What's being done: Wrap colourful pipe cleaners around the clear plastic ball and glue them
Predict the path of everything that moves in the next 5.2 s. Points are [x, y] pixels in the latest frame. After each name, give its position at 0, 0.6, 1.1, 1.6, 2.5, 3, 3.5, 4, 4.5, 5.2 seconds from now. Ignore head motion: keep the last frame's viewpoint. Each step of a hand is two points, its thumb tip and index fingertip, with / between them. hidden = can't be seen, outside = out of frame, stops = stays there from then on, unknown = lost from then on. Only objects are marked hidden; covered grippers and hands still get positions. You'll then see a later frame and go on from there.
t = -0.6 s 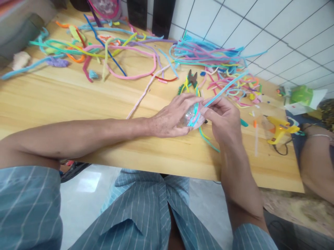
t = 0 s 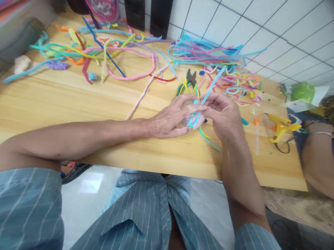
clear plastic ball wrapped in pipe cleaners: [194, 117] [193, 112] [193, 108] stops
light blue pipe cleaner: [212, 87] [199, 89] [198, 85] [198, 87] [197, 86] [198, 86] [196, 87] stops
yellow hot glue gun: [283, 126] [283, 126] [283, 126] [283, 126] [283, 126] [284, 125] [290, 107] [231, 120] [229, 118] [227, 120]
left hand: [190, 131]/[206, 107] [189, 127]/[200, 103] [188, 116]/[198, 96] [189, 116]/[199, 97] [188, 117]/[196, 98] [191, 113]/[196, 97] [192, 107]/[195, 92] [193, 105]/[197, 93] [192, 105]/[197, 93] [193, 108]/[198, 95]
right hand: [195, 107]/[199, 100] [203, 90]/[206, 88] [194, 113]/[195, 111] [193, 113]/[194, 108] [220, 107]/[223, 103] [267, 123]/[279, 126] [264, 111]/[261, 110] [212, 128]/[214, 124] [210, 127]/[212, 121] [210, 128]/[212, 124]

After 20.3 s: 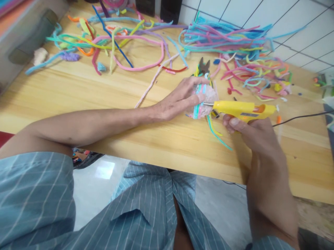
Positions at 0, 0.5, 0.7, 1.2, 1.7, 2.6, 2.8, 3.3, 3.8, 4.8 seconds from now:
clear plastic ball wrapped in pipe cleaners: [202, 101] [203, 102] [203, 101] [203, 101] [203, 101] [203, 102] [203, 103] [206, 109] [205, 106] [203, 104]
light blue pipe cleaner: [207, 76] [207, 76] [206, 84] [205, 84] [205, 83] [207, 80] [207, 80] [219, 81] [212, 79] [208, 76]
yellow hot glue gun: [244, 110] [244, 110] [246, 110] [246, 111] [244, 110] [246, 111] [266, 108] outside outside [320, 124]
teal-handled needle-nose pliers: [235, 99] [235, 99] [235, 99] [235, 99] [235, 99] [235, 99] [235, 99] [235, 99] [235, 99] [248, 114]
left hand: [204, 98]/[210, 86] [204, 98]/[210, 86] [204, 97]/[210, 85] [204, 97]/[210, 86] [203, 99]/[209, 87] [204, 99]/[210, 88] [205, 102]/[210, 88] [201, 114]/[213, 94] [203, 106]/[207, 88] [203, 108]/[210, 90]
right hand: [226, 118]/[228, 121] [223, 119]/[227, 123] [225, 119]/[228, 122] [226, 118]/[228, 121] [226, 119]/[230, 127] [228, 119]/[230, 122] [245, 116]/[243, 117] [331, 107]/[322, 116] unknown

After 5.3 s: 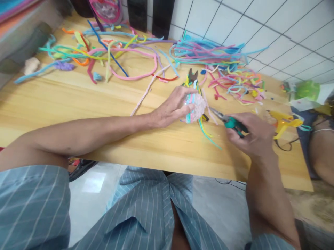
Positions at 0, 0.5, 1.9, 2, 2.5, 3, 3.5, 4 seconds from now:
teal-handled needle-nose pliers: [231, 123] [221, 126] [219, 127] [221, 128] [220, 128] [218, 128] stops
right hand: [228, 127]/[226, 119] [215, 131]/[213, 123] [214, 132]/[210, 122] [214, 132]/[212, 123] [214, 133]/[211, 124] [213, 132]/[209, 124] stops

